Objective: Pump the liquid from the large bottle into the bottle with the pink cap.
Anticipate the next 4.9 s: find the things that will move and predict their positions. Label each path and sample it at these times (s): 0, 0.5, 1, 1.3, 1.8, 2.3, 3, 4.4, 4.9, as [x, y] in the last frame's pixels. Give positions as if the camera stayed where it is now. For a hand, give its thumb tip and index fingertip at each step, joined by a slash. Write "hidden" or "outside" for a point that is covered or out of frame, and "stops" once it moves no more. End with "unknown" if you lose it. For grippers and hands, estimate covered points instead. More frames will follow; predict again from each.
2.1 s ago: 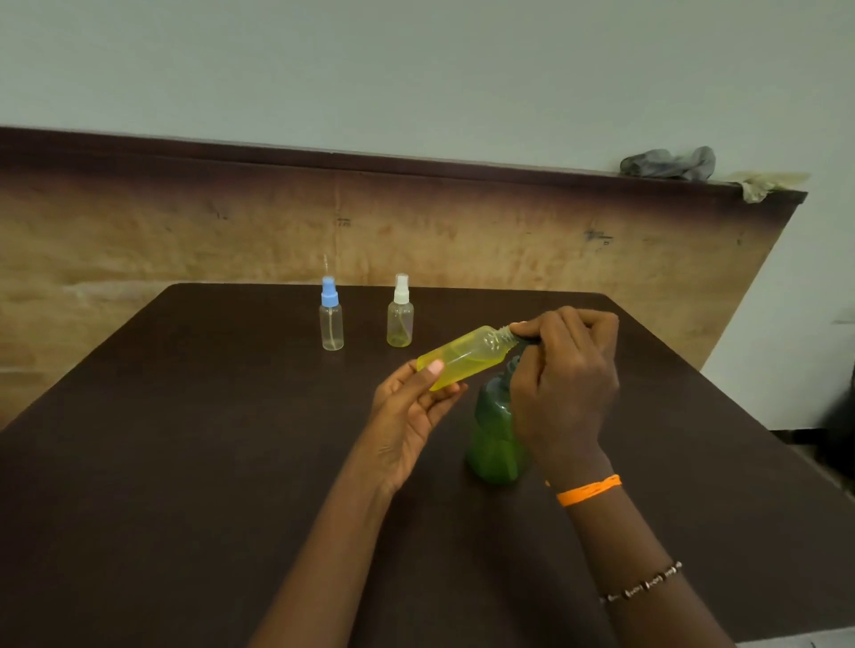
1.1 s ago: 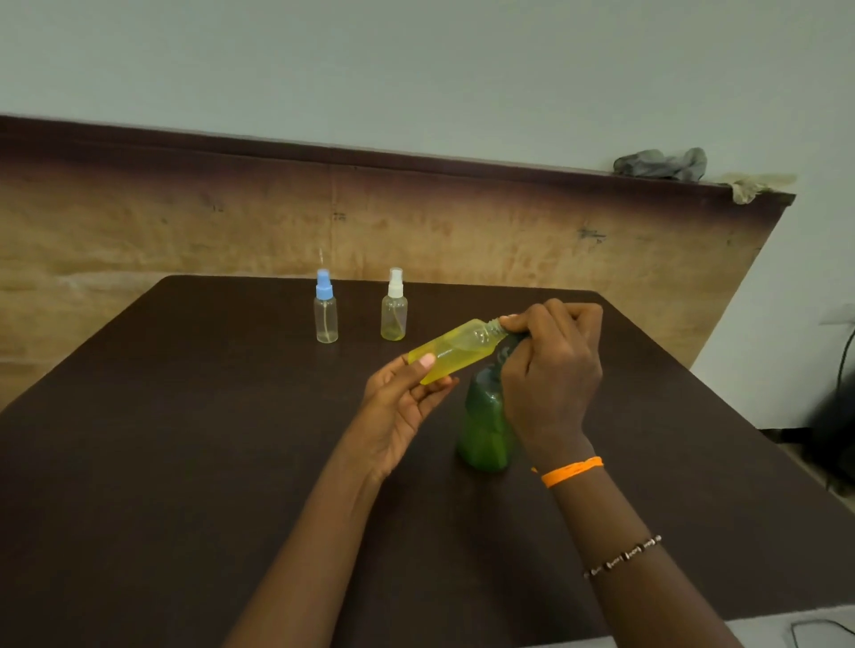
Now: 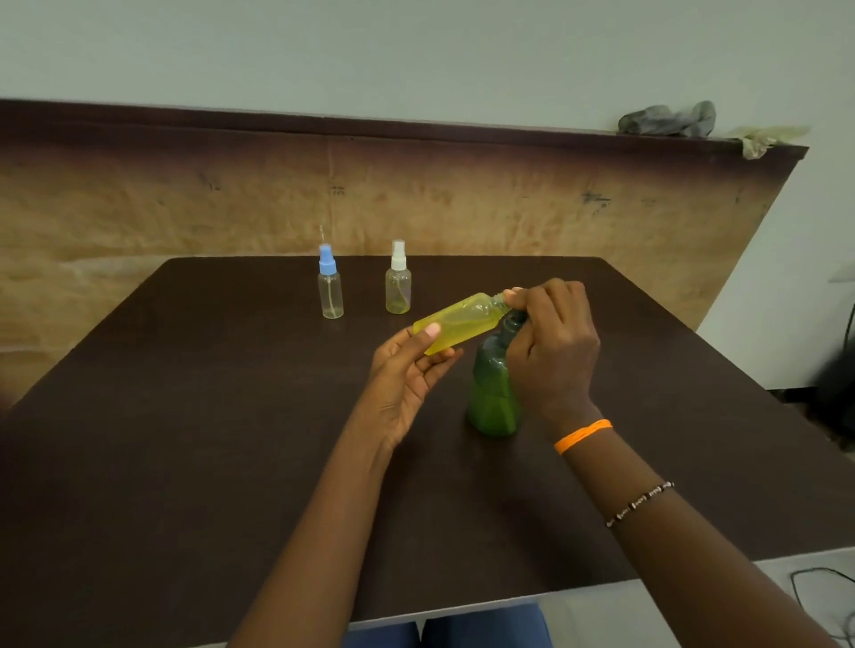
left hand: [435, 327]/[444, 318] [438, 332]/[449, 324] [447, 328]/[448, 323] [449, 328]/[450, 323] [440, 332]/[452, 325] [439, 331]/[450, 324] [448, 332]/[459, 326] [451, 337]/[458, 330] [444, 337]/[460, 331]
right hand: [543, 303]/[516, 301] [539, 298]/[516, 304] [534, 285]/[515, 300] [540, 291]/[516, 299] [542, 297]/[513, 298] [538, 298]/[514, 303] [545, 284]/[524, 292] [543, 294]/[521, 295] [539, 284]/[523, 300]

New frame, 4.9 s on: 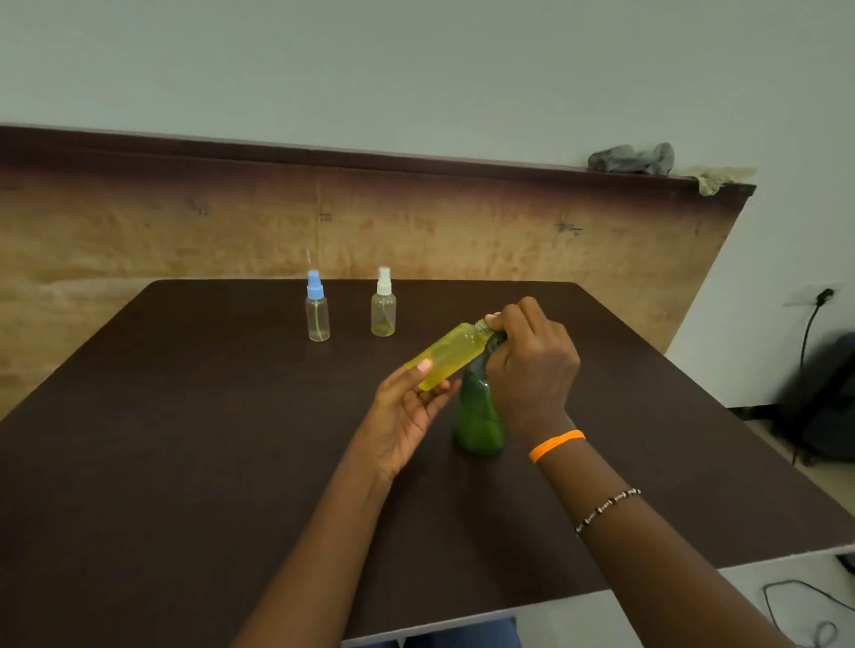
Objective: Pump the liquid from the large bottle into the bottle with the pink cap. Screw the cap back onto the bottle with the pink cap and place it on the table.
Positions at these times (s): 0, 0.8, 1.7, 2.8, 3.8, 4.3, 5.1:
slim clear bottle of yellow liquid: [446, 354] [413, 339] [413, 333] [412, 330] [416, 335] [413, 332] [395, 309]
pink spray cap: hidden hidden [537, 416] [482, 255] [453, 278] [446, 276] [423, 241]
left hand: [428, 364]/[442, 358] [395, 345]/[430, 339] [395, 343]/[431, 338] [393, 341]/[426, 341] [404, 337]/[440, 341] [419, 356]/[438, 336] [393, 325]/[433, 328]
right hand: [515, 316]/[501, 330] [512, 351]/[499, 296] [528, 419]/[530, 408] [463, 261]/[459, 238] [419, 299]/[447, 298] [421, 297]/[439, 288] [390, 251]/[413, 273]

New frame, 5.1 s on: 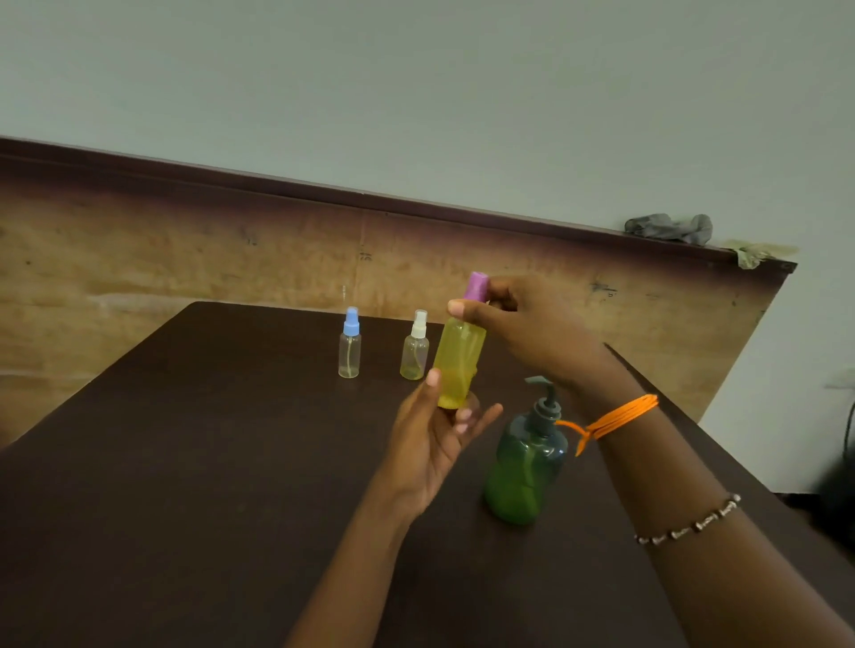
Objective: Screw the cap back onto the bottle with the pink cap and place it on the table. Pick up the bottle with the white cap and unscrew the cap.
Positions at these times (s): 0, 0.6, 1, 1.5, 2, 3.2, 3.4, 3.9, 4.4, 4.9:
slim clear bottle of yellow liquid: [457, 361] [497, 368] [472, 345] [450, 358] [464, 358] stops
pink spray cap: [474, 291] [510, 287] [503, 278] [465, 328] [473, 330] stops
clear bottle with purple print: [414, 358] [414, 358] [414, 358] [414, 358] [414, 358] [402, 404] [428, 437] [456, 490] [485, 488] [517, 501]
white spray cap with tube: [419, 325] [419, 325] [419, 325] [419, 325] [419, 325] [436, 363] [473, 381] [518, 418] [561, 466] [600, 444]
left hand: [446, 374]/[479, 380] [513, 388]/[512, 382] [477, 374]/[486, 363] [393, 363]/[391, 332] [392, 361]/[391, 335] [432, 424]/[403, 387] [457, 485]/[428, 424] [509, 543]/[475, 471] [522, 517]/[501, 462] [529, 473]/[508, 490]
right hand: [447, 299]/[466, 323] [492, 288]/[490, 317] [448, 357]/[453, 349] [432, 365]/[446, 365] [456, 365]/[471, 360] [402, 347]/[431, 399] [425, 372]/[453, 429] [487, 460]/[479, 456] [530, 449]/[522, 431] [573, 477]/[554, 433]

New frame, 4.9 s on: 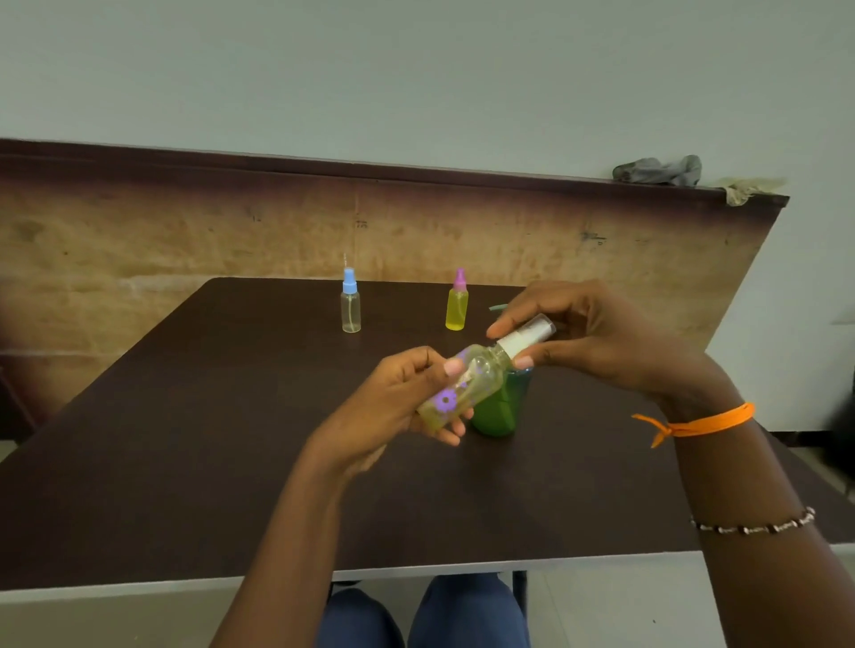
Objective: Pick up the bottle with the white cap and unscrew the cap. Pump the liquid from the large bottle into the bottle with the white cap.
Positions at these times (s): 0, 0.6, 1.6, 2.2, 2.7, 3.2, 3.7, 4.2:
clear bottle with purple print: [464, 385] [433, 374] [453, 363] [445, 359] [456, 334] [463, 334] stops
white spray cap with tube: [526, 337] [635, 322] [528, 422] stops
left hand: [471, 362]/[462, 383] [449, 383]/[444, 355] [462, 367]/[454, 349] [457, 365]/[446, 346] [471, 349]/[456, 316] [466, 360]/[456, 323] [465, 354]/[446, 324] [463, 350]/[447, 325]
right hand: [506, 364]/[489, 331] [621, 328]/[610, 297] [598, 404]/[582, 405] [535, 324]/[518, 291] [532, 320]/[511, 301] [524, 320]/[510, 302] [527, 319]/[510, 303] [525, 320]/[509, 310]

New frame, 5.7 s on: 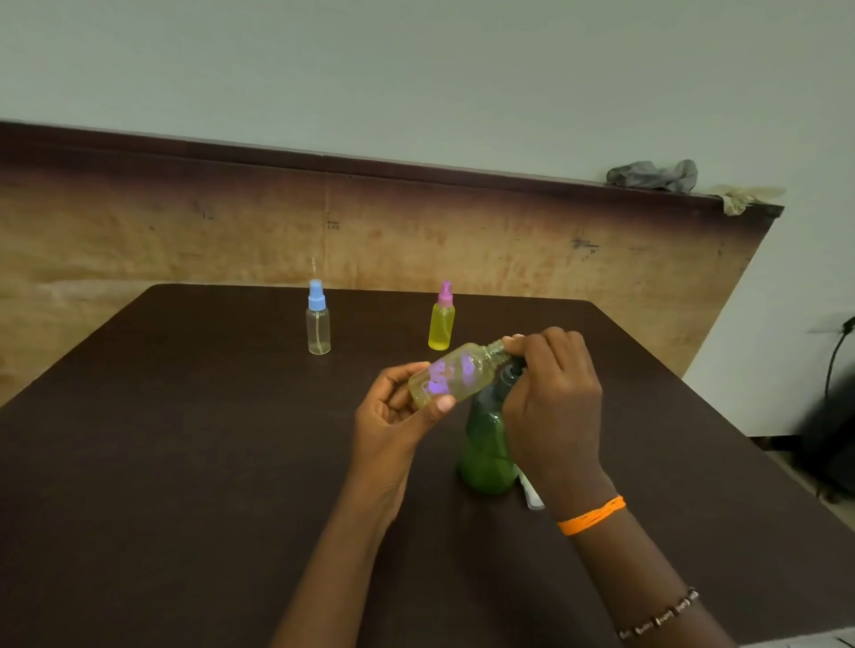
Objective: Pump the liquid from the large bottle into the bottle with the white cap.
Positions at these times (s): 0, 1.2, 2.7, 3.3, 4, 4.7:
right hand: [536, 346]/[516, 352] [539, 357]/[512, 350] [527, 374]/[507, 350] [522, 346]/[512, 353] [522, 361]/[510, 352] [524, 349]/[509, 349]

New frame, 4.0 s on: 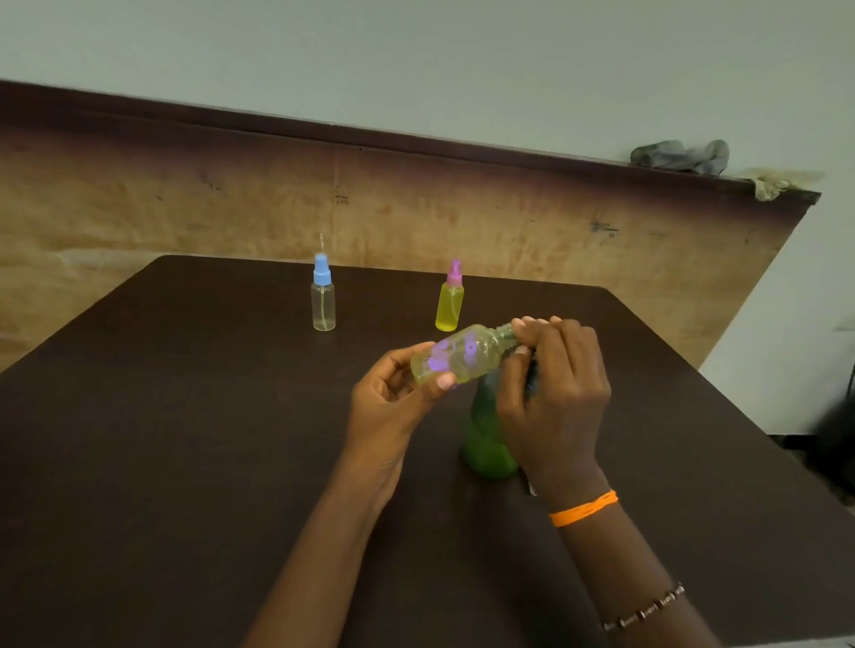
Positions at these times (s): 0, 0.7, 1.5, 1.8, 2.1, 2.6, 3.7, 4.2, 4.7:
left hand: [460, 378]/[438, 348] [464, 382]/[440, 349] [439, 376]/[422, 359] [434, 374]/[419, 360] [438, 372]/[421, 360] [438, 372]/[430, 345] [438, 376]/[434, 347] [451, 375]/[436, 352] [444, 381]/[437, 355]
right hand: [531, 341]/[518, 331] [534, 327]/[518, 327] [542, 337]/[518, 326] [543, 359]/[520, 325] [541, 339]/[523, 323] [545, 356]/[526, 326] [523, 358]/[516, 320] [531, 340]/[517, 334] [541, 344]/[520, 321]

